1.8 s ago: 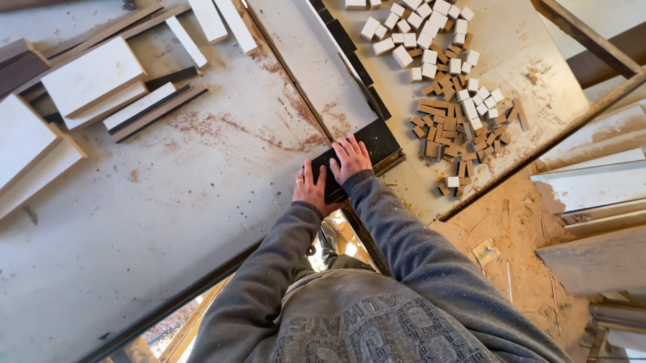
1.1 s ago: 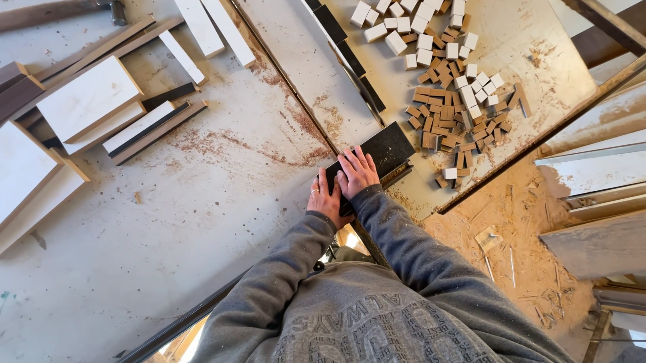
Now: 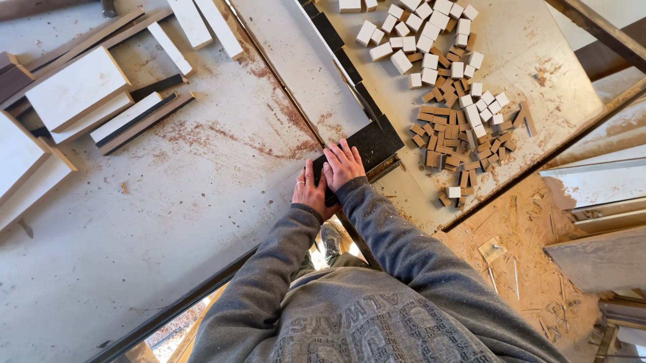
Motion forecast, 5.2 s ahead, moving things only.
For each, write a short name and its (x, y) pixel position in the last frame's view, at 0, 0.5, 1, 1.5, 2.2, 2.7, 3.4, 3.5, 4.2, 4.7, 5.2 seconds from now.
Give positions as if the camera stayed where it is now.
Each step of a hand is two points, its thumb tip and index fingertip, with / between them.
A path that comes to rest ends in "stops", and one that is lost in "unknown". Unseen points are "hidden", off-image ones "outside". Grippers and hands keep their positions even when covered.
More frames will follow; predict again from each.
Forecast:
black rectangular board: (355, 155) (350, 146) (346, 133) (336, 119) (359, 150) (370, 171) (271, 196) (253, 207) (251, 240) (222, 230) (222, 230)
long white wood block: (219, 25) (219, 25) (219, 25) (219, 25) (219, 25) (219, 25) (219, 25) (219, 25) (219, 25) (187, 29) outside
left hand: (342, 204)/(324, 166) (337, 195)/(320, 156) (331, 182)/(313, 142) (325, 169)/(305, 128) (344, 194)/(328, 160) (342, 199)/(333, 174) (248, 218)/(242, 219) (228, 230)/(223, 230) (224, 233)/(213, 227) (227, 182)/(218, 175) (229, 153)/(223, 142)
right hand: (326, 164)/(325, 149) (321, 153)/(320, 139) (315, 139)/(315, 125) (306, 126)/(306, 112) (331, 155)/(331, 141) (343, 179)/(345, 167) (336, 178)/(339, 162) (333, 180)/(335, 163) (244, 136)/(233, 117) (270, 66)/(270, 39) outside

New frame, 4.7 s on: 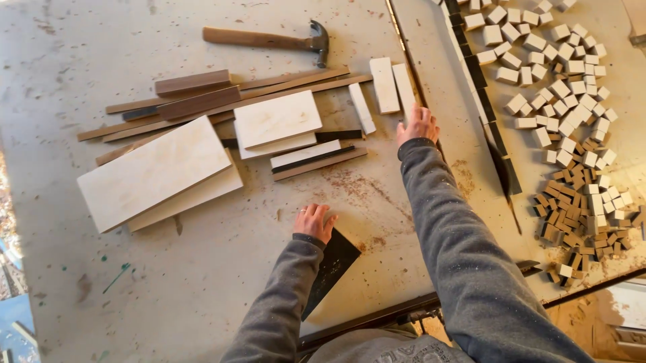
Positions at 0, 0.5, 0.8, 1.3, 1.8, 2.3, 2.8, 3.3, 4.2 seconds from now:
long white wood block: (405, 93) (414, 22) (418, 19) (425, 16) (430, 12) (450, 54) (471, 88) (516, 123) (584, 235)
left hand: (335, 217)/(328, 208) (346, 191)/(343, 179) (345, 191)/(342, 174) (342, 189)/(334, 176) (340, 185)/(334, 174) (339, 183)/(332, 174) (339, 181)/(331, 173) (337, 182)/(329, 174) (353, 258)/(349, 245)
right hand: (402, 125)/(413, 104) (404, 64)/(415, 52) (392, 2)/outside (391, 6)/outside (426, 46)/(428, 41) (460, 84)/(457, 75) (481, 115)/(476, 108) (509, 145)/(521, 140) (608, 247)/(598, 232)

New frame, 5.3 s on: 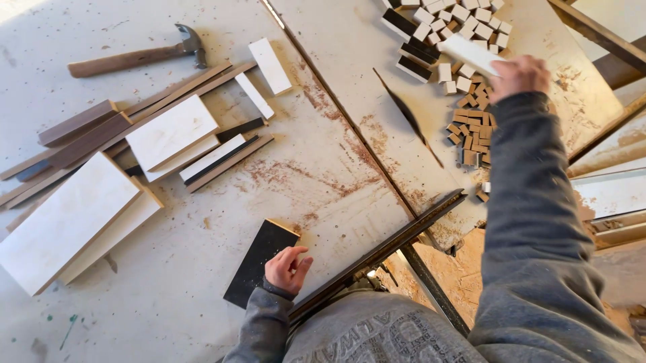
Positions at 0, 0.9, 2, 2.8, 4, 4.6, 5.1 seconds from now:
black rectangular board: (259, 262) (249, 245) (380, 192) (390, 178) (384, 163) (374, 152) (369, 148)
long white wood block: (474, 55) (237, 165) stops
left hand: (310, 257)/(305, 251) (248, 286)/(210, 263) (369, 233)/(350, 195) (384, 223)/(369, 186) (379, 209)/(362, 172) (368, 202)/(348, 162) (364, 198)/(348, 157)
right hand: (493, 77)/(494, 66) (272, 181)/(257, 173) (364, 205)/(363, 187) (371, 198)/(362, 178) (365, 183)/(356, 163) (354, 174)/(345, 155) (351, 166)/(342, 147)

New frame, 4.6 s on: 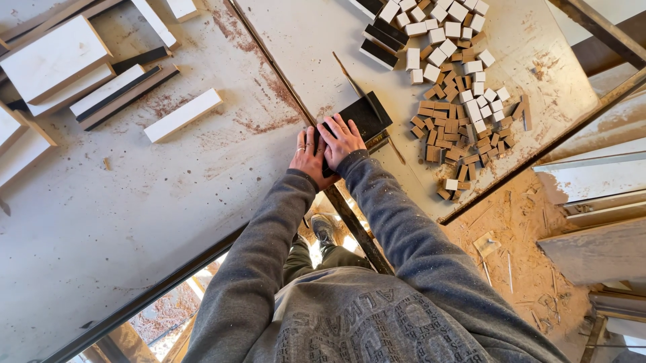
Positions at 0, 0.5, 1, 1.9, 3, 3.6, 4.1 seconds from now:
black rectangular board: (353, 124) (349, 120) (364, 146) (389, 167) (373, 142) (362, 127) (349, 111)
small black offcut: hidden (378, 104) (385, 108) (385, 108) (376, 94) (362, 80) (356, 69)
left hand: (342, 176)/(323, 133) (339, 171)/(324, 128) (356, 195)/(337, 151) (376, 217)/(361, 173) (361, 193)/(342, 147) (351, 179)/(330, 132) (340, 161)/(320, 113)
right hand: (329, 146)/(320, 124) (325, 136)/(316, 115) (343, 162)/(336, 141) (364, 182)/(358, 162) (349, 157)/(343, 140) (337, 142)/(330, 126) (325, 123)/(317, 107)

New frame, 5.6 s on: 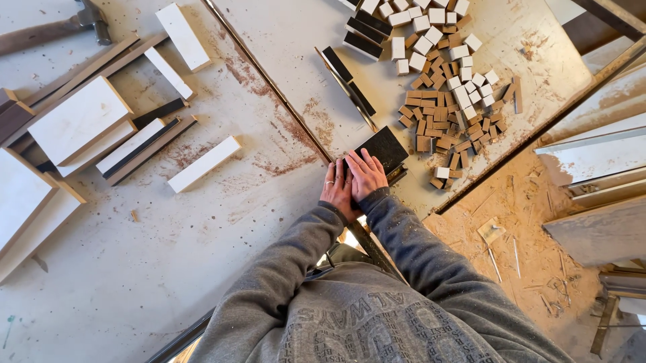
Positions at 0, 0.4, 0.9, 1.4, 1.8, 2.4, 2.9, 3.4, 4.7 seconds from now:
black rectangular board: (376, 155) (376, 152) (367, 144) (360, 133) (352, 121) (337, 110) (312, 117) (205, 200) (260, 104)
small black offcut: (337, 65) (337, 65) (337, 65) (329, 56) (323, 45) (305, 28) stops
small black offcut: (361, 99) (361, 99) (361, 99) (353, 88) (348, 76) (331, 59) stops
small black offcut: hidden hidden hidden hidden hidden (367, 101) (350, 92) stops
left hand: (366, 207)/(351, 164) (364, 202)/(348, 158) (358, 195)/(341, 150) (350, 185)/(333, 140) (343, 173)/(328, 129) (328, 135)/(307, 103) (303, 128)/(292, 133) (189, 229)/(199, 232) (215, 231)/(214, 221)
right hand: (354, 171)/(348, 154) (350, 169)/(345, 152) (342, 161)/(337, 144) (335, 151)/(329, 136) (328, 137)/(322, 123) (337, 141)/(328, 132) (328, 173)/(319, 168) (254, 178)/(258, 177) (248, 117)/(252, 109)

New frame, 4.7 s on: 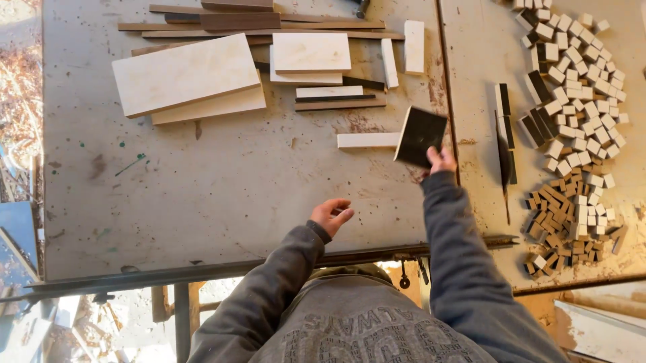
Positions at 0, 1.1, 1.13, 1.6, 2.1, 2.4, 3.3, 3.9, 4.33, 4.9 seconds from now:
black rectangular board: (421, 138) (398, 109) stops
thin brown wood strip: (340, 105) (340, 105) (340, 105) (295, 97) (312, 141) (448, 177) (577, 228) (579, 161) (556, 126) (560, 152)
thin black wood strip: (335, 98) (335, 98) (335, 98) (313, 104) (310, 141) stops
small black offcut: (503, 99) (503, 99) (503, 99) (503, 99) (503, 99) (503, 99) (503, 99) (508, 101) (516, 90) (514, 89)
small black offcut: (507, 132) (507, 132) (507, 132) (507, 132) (507, 132) (507, 132) (507, 132) (515, 139) (512, 129) (514, 150)
left hand: (352, 210)/(348, 201) (277, 207)/(276, 203) (277, 207)/(276, 203) (285, 206)/(284, 202) (310, 203)/(308, 197) (322, 232)/(322, 227) (344, 259)/(341, 253) (346, 262)/(343, 256) (336, 261)/(333, 255) (330, 257)/(328, 252)
right hand: (431, 146)/(433, 141) (341, 81)/(347, 65) (336, 87)/(344, 67) (344, 127)/(346, 104) (356, 181)/(358, 155) (458, 239)/(465, 219) (581, 252)/(588, 239) (575, 177)/(579, 169) (551, 140)/(556, 130) (559, 181)/(566, 172)

